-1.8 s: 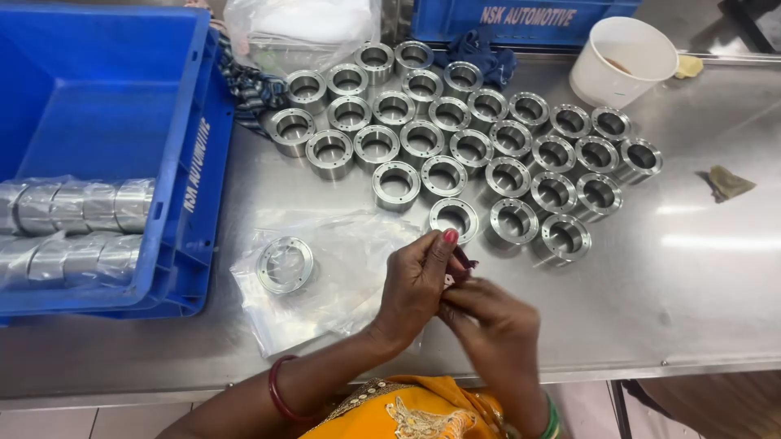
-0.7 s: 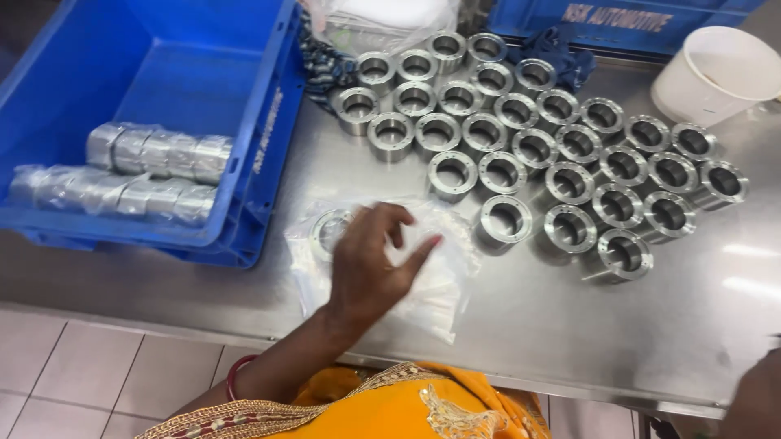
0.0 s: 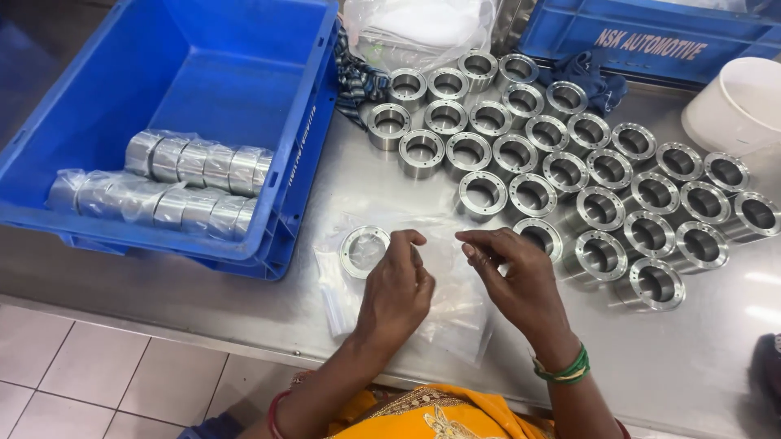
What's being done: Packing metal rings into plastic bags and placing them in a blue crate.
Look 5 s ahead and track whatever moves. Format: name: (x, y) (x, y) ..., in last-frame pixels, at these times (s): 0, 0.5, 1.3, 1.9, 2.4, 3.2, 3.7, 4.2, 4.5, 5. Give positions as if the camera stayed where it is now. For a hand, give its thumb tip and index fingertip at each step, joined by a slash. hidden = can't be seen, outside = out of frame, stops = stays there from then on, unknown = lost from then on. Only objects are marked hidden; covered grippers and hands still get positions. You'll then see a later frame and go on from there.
steel ring: (536, 239) (536, 239) (557, 288) (575, 332) (523, 236) (609, 295) (704, 347) (751, 327) stops
steel ring: (655, 283) (655, 283) (655, 283) (655, 283) (655, 283) (655, 283) (655, 283) (647, 270) (621, 294) (596, 319)
clear plastic bag: hidden (450, 202) (591, 303) (554, 299) (614, 262) (619, 293) (708, 346) (751, 327) stops
clear plastic bag: hidden hidden hidden (601, 269) (680, 206) (680, 206) (727, 194) (579, 296) (568, 278) (574, 286)
left hand: (428, 276)/(414, 245) (436, 247)/(443, 227) (563, 338)/(560, 323) (547, 316)/(536, 300) (599, 254)/(580, 268) (601, 323)/(577, 279) (662, 225)/(703, 189) (508, 327)/(524, 310) (577, 343)/(574, 308) (562, 291)/(549, 301)
right hand: (465, 254)/(461, 237) (495, 244)/(492, 217) (540, 336)/(562, 287) (537, 331)/(565, 318) (534, 300)/(590, 257) (548, 328)/(578, 303) (703, 328)/(714, 330) (602, 301)/(671, 249) (586, 311)/(639, 280) (600, 331)/(596, 299)

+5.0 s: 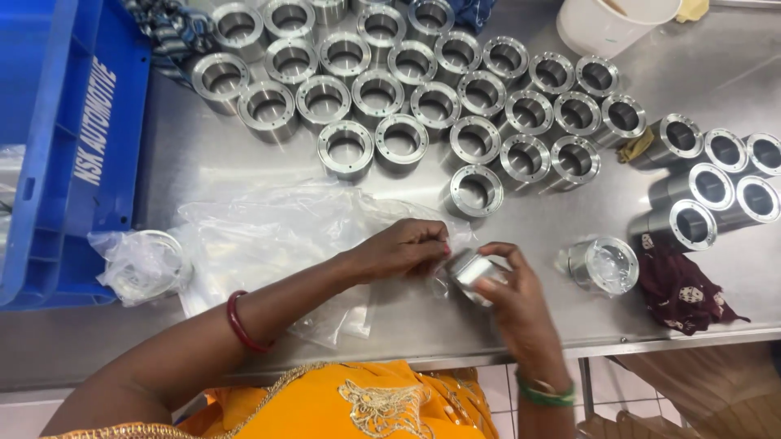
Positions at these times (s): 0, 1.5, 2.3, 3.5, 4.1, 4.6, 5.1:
steel ring: (476, 276) (462, 269) (534, 251) stops
steel ring: (475, 191) (475, 191) (475, 191) (470, 290) (432, 245) (471, 261) (544, 249)
clear plastic bag: (445, 250) (461, 269) (534, 251) stops
clear plastic bag: hidden hidden (288, 258) (422, 243) (484, 293) (474, 277) (543, 249)
left hand: (448, 249)/(439, 261) (472, 298)/(446, 292) (316, 318)/(306, 306) (449, 286)/(443, 278) (481, 288)/(480, 281) (479, 284)/(457, 243) (380, 276)/(357, 227)
right hand: (482, 286)/(483, 250) (438, 300)/(466, 259) (517, 208)/(545, 189) (472, 283)/(486, 269) (462, 296)/(477, 272) (480, 303)/(475, 279) (564, 233)/(569, 244)

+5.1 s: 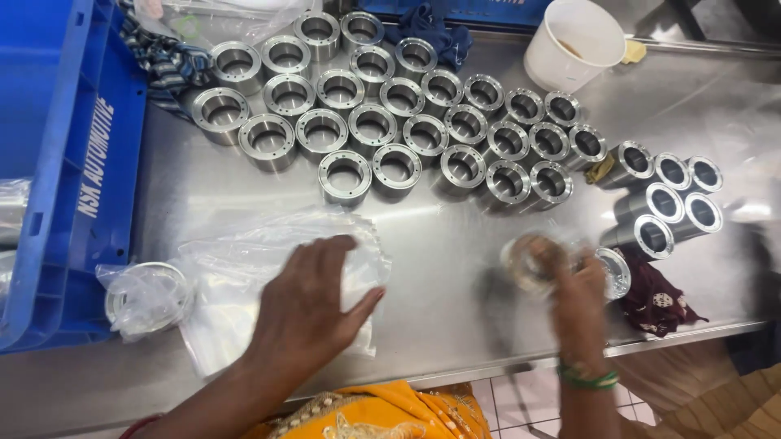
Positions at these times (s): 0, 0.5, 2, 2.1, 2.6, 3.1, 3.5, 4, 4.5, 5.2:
steel ring: (532, 262) (582, 228) hidden hidden (564, 234) stops
steel ring: (550, 183) (550, 183) (560, 179) (553, 176) (425, 287) (361, 256) (431, 265) (469, 274) (470, 247) (470, 247)
steel ring: (508, 182) (508, 182) (508, 182) (508, 182) (508, 182) (508, 182) (508, 182) (508, 182) (506, 182) (434, 291)
clear plastic bag: (532, 262) (582, 228) hidden hidden (564, 234) stops
clear plastic bag: hidden (361, 253) (406, 276) (401, 272) (389, 313) (448, 289) (464, 282) (470, 274) (470, 247) (470, 247)
clear plastic bag: hidden hidden hidden hidden hidden hidden hidden hidden (395, 283) (397, 315)
left hand: (383, 290)/(360, 243) (364, 291)/(366, 273) (425, 308)/(421, 302) (426, 290)/(416, 292) (407, 265)/(400, 279) (453, 257)/(435, 266) (422, 294)/(431, 240) (463, 305)/(450, 291) (412, 316)/(403, 310) (403, 303)/(395, 310)
right hand: (549, 248)/(553, 258) (583, 212)/(583, 214) (532, 198)/(565, 145) (530, 193)/(566, 145) (434, 293)/(436, 255) (407, 305)/(436, 251) (452, 293)/(455, 288) (441, 284)/(479, 250) (490, 204)/(508, 184) (442, 305)/(444, 258)

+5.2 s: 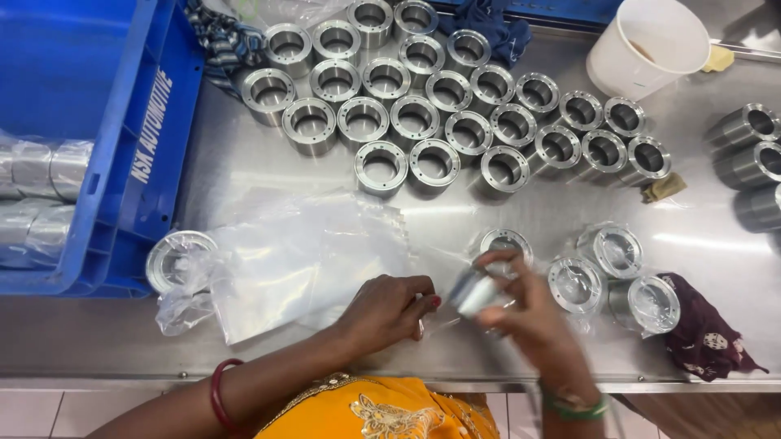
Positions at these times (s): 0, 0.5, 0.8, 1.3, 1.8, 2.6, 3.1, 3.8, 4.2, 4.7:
steel ring: (473, 293) (392, 263) (450, 295) (488, 301) (707, 218) (652, 247) stops
steel ring: (648, 157) (648, 157) (648, 157) (648, 157) (648, 157) (669, 167) (648, 175) (342, 291) (250, 287) (393, 270)
clear plastic bag: (427, 311) (470, 309) (486, 301) (487, 301) (707, 218) (652, 247) stops
clear plastic bag: hidden hidden hidden hidden hidden (374, 284) (355, 287) (308, 309) (360, 297) (413, 300)
left hand: (436, 301)/(427, 306) (469, 282)/(457, 282) (433, 326)/(443, 276) (490, 321)/(463, 300) (412, 298)/(390, 234) (377, 298)/(362, 297) (376, 274)/(367, 276) (339, 283)/(339, 280) (380, 276)/(373, 272) (386, 289)/(382, 260)
right hand: (479, 308)/(484, 260) (436, 313)/(463, 269) (470, 315)/(478, 292) (455, 329)/(488, 302) (708, 210)/(723, 225) (625, 192)/(679, 139) (616, 193)/(668, 147) (367, 283)/(373, 244) (356, 318)/(373, 254) (413, 313)/(416, 310)

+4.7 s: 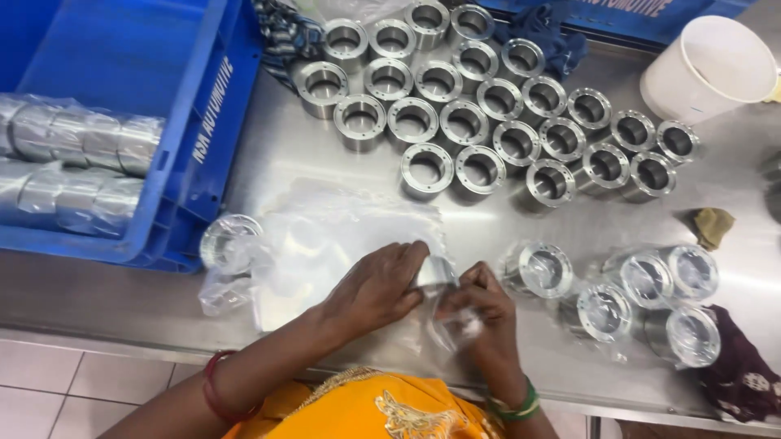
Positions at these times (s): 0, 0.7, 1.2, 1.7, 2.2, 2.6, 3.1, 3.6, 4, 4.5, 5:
steel ring: (433, 273) (576, 257) (577, 255) stops
steel ring: (550, 183) (550, 183) (550, 183) (518, 207) (458, 254) (407, 293) (434, 280) (528, 210) (533, 211) (540, 211) (540, 211)
steel ring: (480, 169) (480, 169) (480, 169) (480, 169) (480, 169) (480, 169) (480, 169) (480, 169) (480, 169) (471, 205) (401, 277)
clear plastic bag: (449, 305) (577, 257) (578, 256) stops
clear plastic bag: hidden hidden (387, 297) (376, 292) (390, 292) (438, 290) (432, 280) (527, 210) (532, 211) (540, 211) (540, 211)
left hand: (417, 292)/(414, 264) (423, 310)/(411, 258) (387, 292)/(389, 288) (397, 279)/(393, 288) (404, 269)/(389, 268) (416, 320)/(416, 278) (445, 286)/(419, 262) (412, 314)/(407, 278) (397, 307)/(391, 304) (401, 284)/(392, 282) (378, 270)/(365, 272)
right hand: (442, 319)/(446, 316) (579, 228)/(604, 220) (546, 209)/(578, 194) (509, 228)/(520, 184) (406, 293)/(428, 256) (433, 306)/(438, 265) (412, 323)/(445, 272) (534, 198)/(533, 196) (483, 211)/(507, 177) (443, 222)/(481, 182) (412, 263)/(431, 263)

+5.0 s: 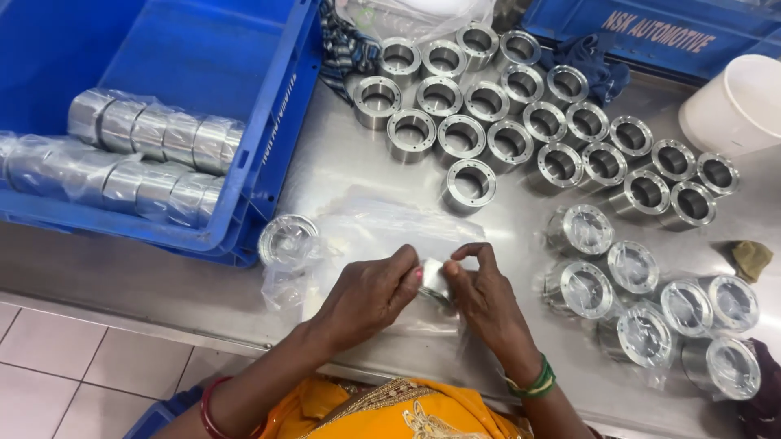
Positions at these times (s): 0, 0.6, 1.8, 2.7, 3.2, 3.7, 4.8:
steel ring: (436, 280) (436, 284) (528, 225) stops
steel ring: (470, 183) (470, 183) (465, 179) (432, 266) (434, 286) (470, 276) (334, 165)
steel ring: (411, 130) (411, 130) (411, 130) (411, 130) (411, 130) (411, 130) (395, 125)
clear plastic bag: (427, 293) (463, 293) (528, 225) stops
clear plastic bag: hidden hidden (428, 302) (426, 288) (470, 281) (470, 275) (334, 165)
left hand: (422, 272)/(407, 273) (411, 320)/(418, 268) (440, 305)/(431, 300) (420, 265)/(410, 269) (426, 323)/(432, 252) (485, 289)/(446, 269) (438, 324)/(435, 322)
right hand: (447, 267)/(462, 268) (461, 306)/(462, 292) (434, 199)/(473, 159) (435, 276)/(456, 249) (458, 295)/(459, 265) (449, 318)/(485, 274) (378, 166)/(387, 94)

